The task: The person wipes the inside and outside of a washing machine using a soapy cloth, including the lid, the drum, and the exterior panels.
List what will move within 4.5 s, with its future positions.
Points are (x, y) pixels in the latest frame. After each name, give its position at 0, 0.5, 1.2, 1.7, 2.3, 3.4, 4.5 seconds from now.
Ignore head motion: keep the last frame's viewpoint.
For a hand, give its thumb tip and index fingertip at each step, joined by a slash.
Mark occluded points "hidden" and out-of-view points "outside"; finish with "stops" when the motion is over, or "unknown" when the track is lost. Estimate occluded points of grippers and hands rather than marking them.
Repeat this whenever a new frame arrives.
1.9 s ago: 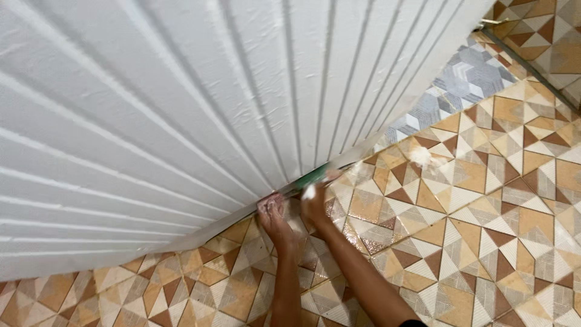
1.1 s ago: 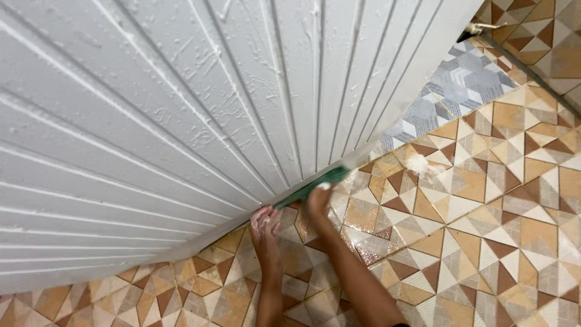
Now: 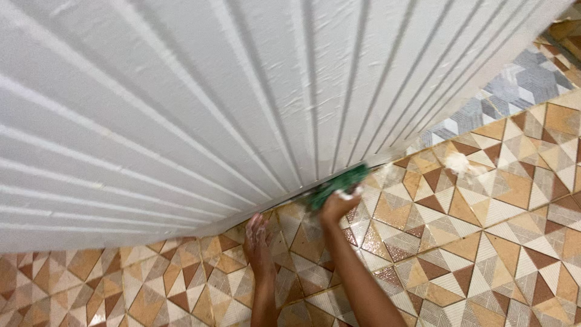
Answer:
green soapy scrubbing cloth: (338, 184) (232, 226) (240, 216) (228, 222) (248, 215) (182, 231) (205, 234)
left hand: (260, 227)/(256, 215) (208, 245)/(207, 229) (207, 246)/(197, 232) (249, 222)/(215, 225) (254, 210)/(214, 219) (199, 226)/(167, 226) (202, 230)/(180, 238)
right hand: (343, 187)/(348, 179) (290, 208)/(292, 206) (246, 214)/(245, 215) (278, 221)/(275, 215) (302, 219)/(303, 216) (225, 231)/(232, 216) (291, 236)/(290, 226)

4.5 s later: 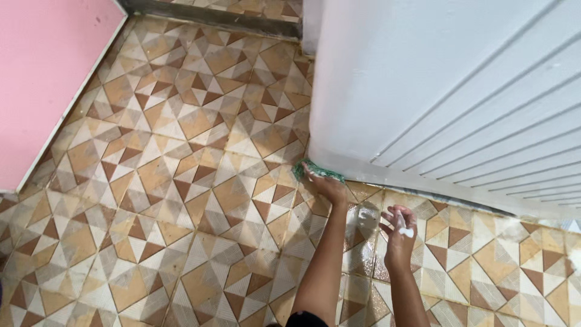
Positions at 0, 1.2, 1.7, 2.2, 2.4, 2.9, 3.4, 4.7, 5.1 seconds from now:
green soapy scrubbing cloth: (318, 172) (336, 176) (472, 200) (405, 184) (489, 199) (388, 182) (508, 199) (516, 174) (550, 141)
left hand: (318, 167)/(294, 164) (322, 182)/(322, 172) (359, 190)/(360, 178) (334, 178)/(334, 175) (348, 181)/(349, 179) (365, 180)/(358, 172) (397, 186)/(392, 174) (418, 181)/(421, 165) (402, 182)/(372, 171)
right hand: (400, 215)/(399, 207) (336, 177)/(341, 172) (472, 201)/(486, 203) (415, 191)/(418, 178) (498, 199)/(498, 193) (403, 186)/(407, 175) (512, 214)/(542, 212) (506, 184)/(534, 159) (544, 148)/(544, 132)

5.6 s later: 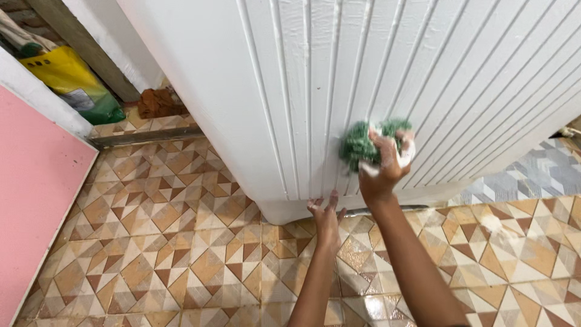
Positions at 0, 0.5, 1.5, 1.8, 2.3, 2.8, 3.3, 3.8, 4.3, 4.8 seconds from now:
green soapy scrubbing cloth: (372, 144) (372, 142) (333, 188) (348, 127) (345, 130) (324, 180) (379, 196) (403, 185) (443, 206) (471, 185)
left hand: (336, 196)/(312, 200) (336, 196)/(316, 203) (309, 203)/(313, 199) (310, 202)/(312, 199) (308, 203)/(309, 201) (313, 205)/(319, 202) (350, 197)/(360, 200) (387, 191)/(385, 188) (412, 207)/(404, 204) (423, 199)/(426, 202)
right hand: (369, 155)/(371, 141) (380, 147)/(379, 143) (327, 194)/(331, 185) (350, 132)/(350, 122) (357, 127)/(353, 116) (327, 178)/(317, 172) (380, 204)/(386, 183) (399, 188)/(412, 181) (450, 205)/(455, 210) (471, 184)/(481, 183)

